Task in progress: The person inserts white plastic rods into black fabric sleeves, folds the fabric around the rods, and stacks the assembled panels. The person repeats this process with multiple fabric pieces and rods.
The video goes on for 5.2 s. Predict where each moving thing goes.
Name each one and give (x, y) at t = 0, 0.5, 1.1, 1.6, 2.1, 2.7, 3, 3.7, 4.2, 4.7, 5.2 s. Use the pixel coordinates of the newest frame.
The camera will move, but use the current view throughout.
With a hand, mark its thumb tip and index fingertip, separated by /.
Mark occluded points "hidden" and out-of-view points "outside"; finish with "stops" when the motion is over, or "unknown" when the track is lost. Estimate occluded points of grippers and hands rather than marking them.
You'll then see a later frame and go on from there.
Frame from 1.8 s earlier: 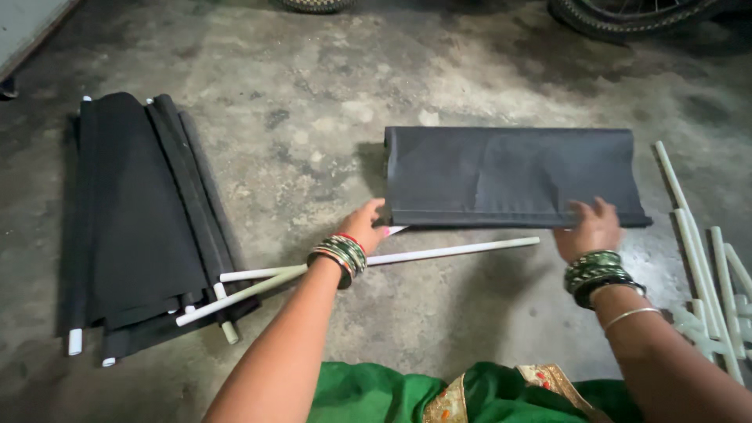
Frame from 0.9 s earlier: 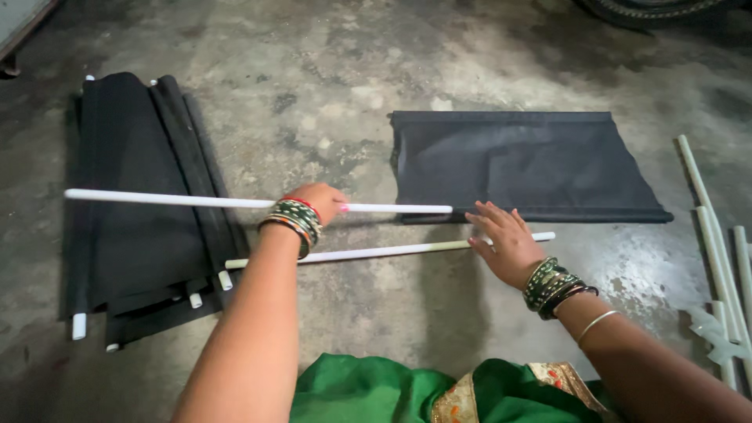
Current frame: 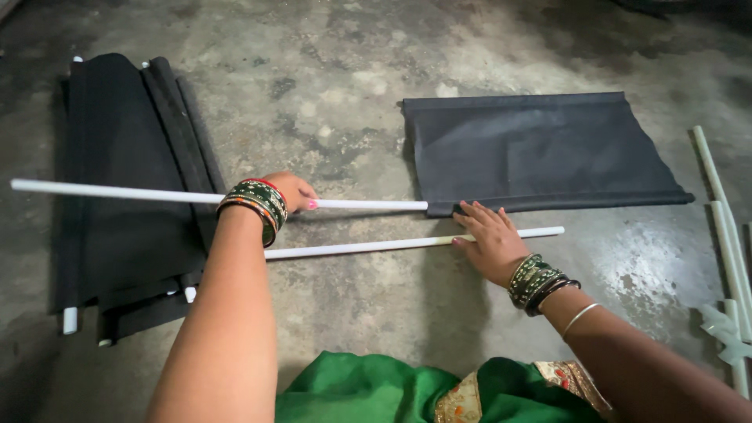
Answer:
black fabric sleeve panel: (538, 153) (538, 153) (547, 152) (548, 157) (555, 173) (587, 170) (593, 193) (599, 193) (585, 190) (548, 170) (550, 180)
white plastic rod: (219, 197) (220, 199) (259, 200) (303, 199) (307, 195) (374, 203) (381, 204) (461, 212) (516, 221) (596, 233) (717, 252)
left hand: (312, 207)/(313, 202) (314, 211)/(315, 203) (343, 208)/(344, 206) (371, 213)/(372, 211) (410, 217)/(409, 216) (375, 212)/(369, 207) (439, 219)/(433, 210) (464, 215)/(461, 194) (460, 226)/(468, 215) (440, 206)/(444, 174) (456, 186)/(446, 182)
right hand: (458, 242)/(456, 214) (458, 243)/(457, 214) (459, 239)/(459, 212) (475, 228)/(477, 216) (465, 226)/(461, 216) (493, 207)/(489, 199) (467, 220)/(464, 211) (481, 218)/(475, 209) (471, 222)/(468, 215) (503, 206)/(502, 192) (491, 201)/(495, 182)

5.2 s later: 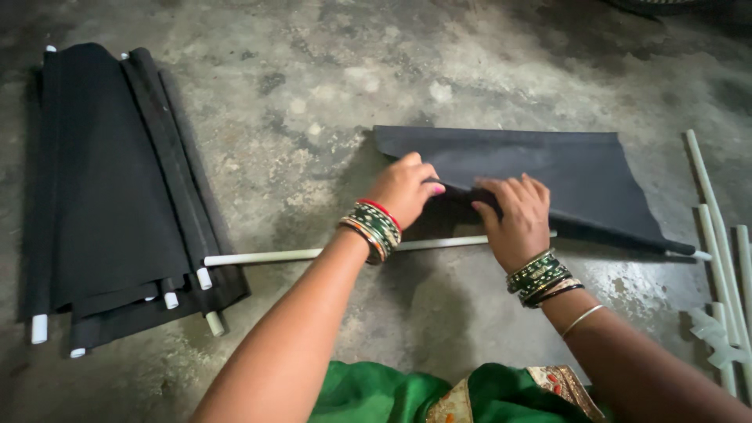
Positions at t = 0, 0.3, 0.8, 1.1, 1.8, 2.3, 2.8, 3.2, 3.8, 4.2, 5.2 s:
black fabric sleeve panel: (535, 180) (554, 136) (545, 165) (522, 172) (488, 188) (499, 203) (545, 183) (535, 168) (547, 168) stops
white plastic rod: (700, 255) outside outside outside (720, 229) (548, 239) (414, 247) stops
white plastic rod: (402, 247) (402, 247) (402, 247) (402, 247) (402, 247) (402, 247) (402, 247) (371, 246) (347, 205) (340, 187) (330, 180)
left hand: (441, 186)/(431, 182) (386, 143)/(377, 145) (360, 145)/(363, 162) (354, 135)/(356, 127) (369, 159)/(349, 155) (376, 176)/(359, 163) (446, 201)/(441, 188) (433, 238)/(441, 230) (402, 228)/(420, 214) (406, 212)/(408, 203) (403, 210)/(398, 206)
right hand: (477, 202)/(480, 183) (563, 183)/(643, 154) (716, 141)/(703, 133) (673, 167)/(667, 163) (643, 202)/(639, 203) (634, 163)/(619, 166) (460, 245)/(465, 202) (521, 224)/(502, 201) (556, 227)/(557, 205) (543, 230)/(545, 208) (535, 223)/(528, 202)

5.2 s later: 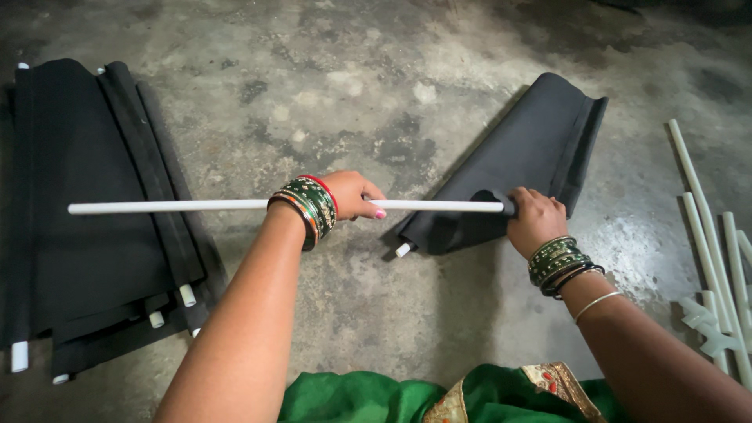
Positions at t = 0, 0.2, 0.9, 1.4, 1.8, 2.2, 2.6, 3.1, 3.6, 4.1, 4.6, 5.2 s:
black fabric sleeve panel: (523, 162) (524, 163) (525, 159) (519, 166) (536, 179) (546, 184) (550, 197) (561, 204) (553, 235) (566, 220) (564, 234) (560, 234)
white plastic rod: (287, 206) (286, 205) (269, 204) (249, 203) (262, 215) (313, 206) (320, 213) (353, 201) (360, 206) (361, 198) (406, 204) (531, 205)
left hand: (384, 216)/(380, 212) (385, 217)/(380, 215) (389, 208)/(387, 197) (375, 220)/(375, 212) (414, 231)/(409, 223) (383, 213)/(376, 202) (399, 216)/(389, 214) (364, 198)/(359, 198) (362, 202)/(356, 206) (364, 193)/(358, 198) (402, 202)/(391, 197) (458, 204)/(434, 176)
right hand: (519, 216)/(511, 195) (516, 215)/(507, 194) (478, 225)/(486, 175) (480, 214)/(475, 207) (453, 224)/(455, 218) (466, 213)/(465, 202) (453, 223)/(442, 203) (462, 206)/(449, 188) (496, 192)/(492, 178) (479, 194)/(470, 182) (458, 205)/(450, 193) (449, 224)/(442, 216)

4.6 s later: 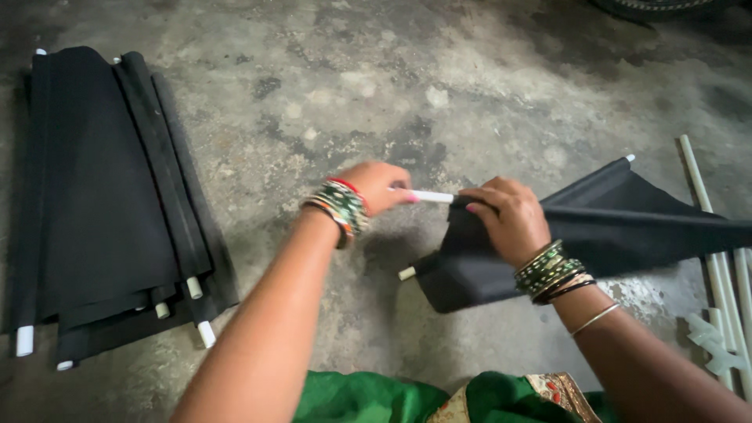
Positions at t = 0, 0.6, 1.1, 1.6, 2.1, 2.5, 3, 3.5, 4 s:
black fabric sleeve panel: (576, 235) (571, 237) (545, 244) (530, 251) (517, 232) (465, 100) (146, 129) (98, 172) (72, 193)
white plastic rod: (407, 274) (407, 274) (407, 274) (407, 274) (599, 148) outside hidden hidden hidden
white plastic rod: (425, 195) (546, 203) (671, 211) (669, 208) (667, 153) outside outside outside hidden
left hand: (416, 197)/(405, 193) (470, 204)/(448, 176) (418, 205)/(420, 205) (426, 247)/(419, 222) (420, 227)/(413, 217) (366, 165)/(348, 156) (147, 204)/(133, 209) (119, 243)/(100, 243) (325, 163)/(294, 126)
right hand: (471, 204)/(464, 192) (460, 222)/(454, 213) (473, 221)/(481, 198) (519, 222)/(540, 210) (511, 200)/(517, 189) (384, 203)/(392, 157) (229, 232)/(223, 182) (204, 245)/(198, 197) (370, 183)/(376, 146)

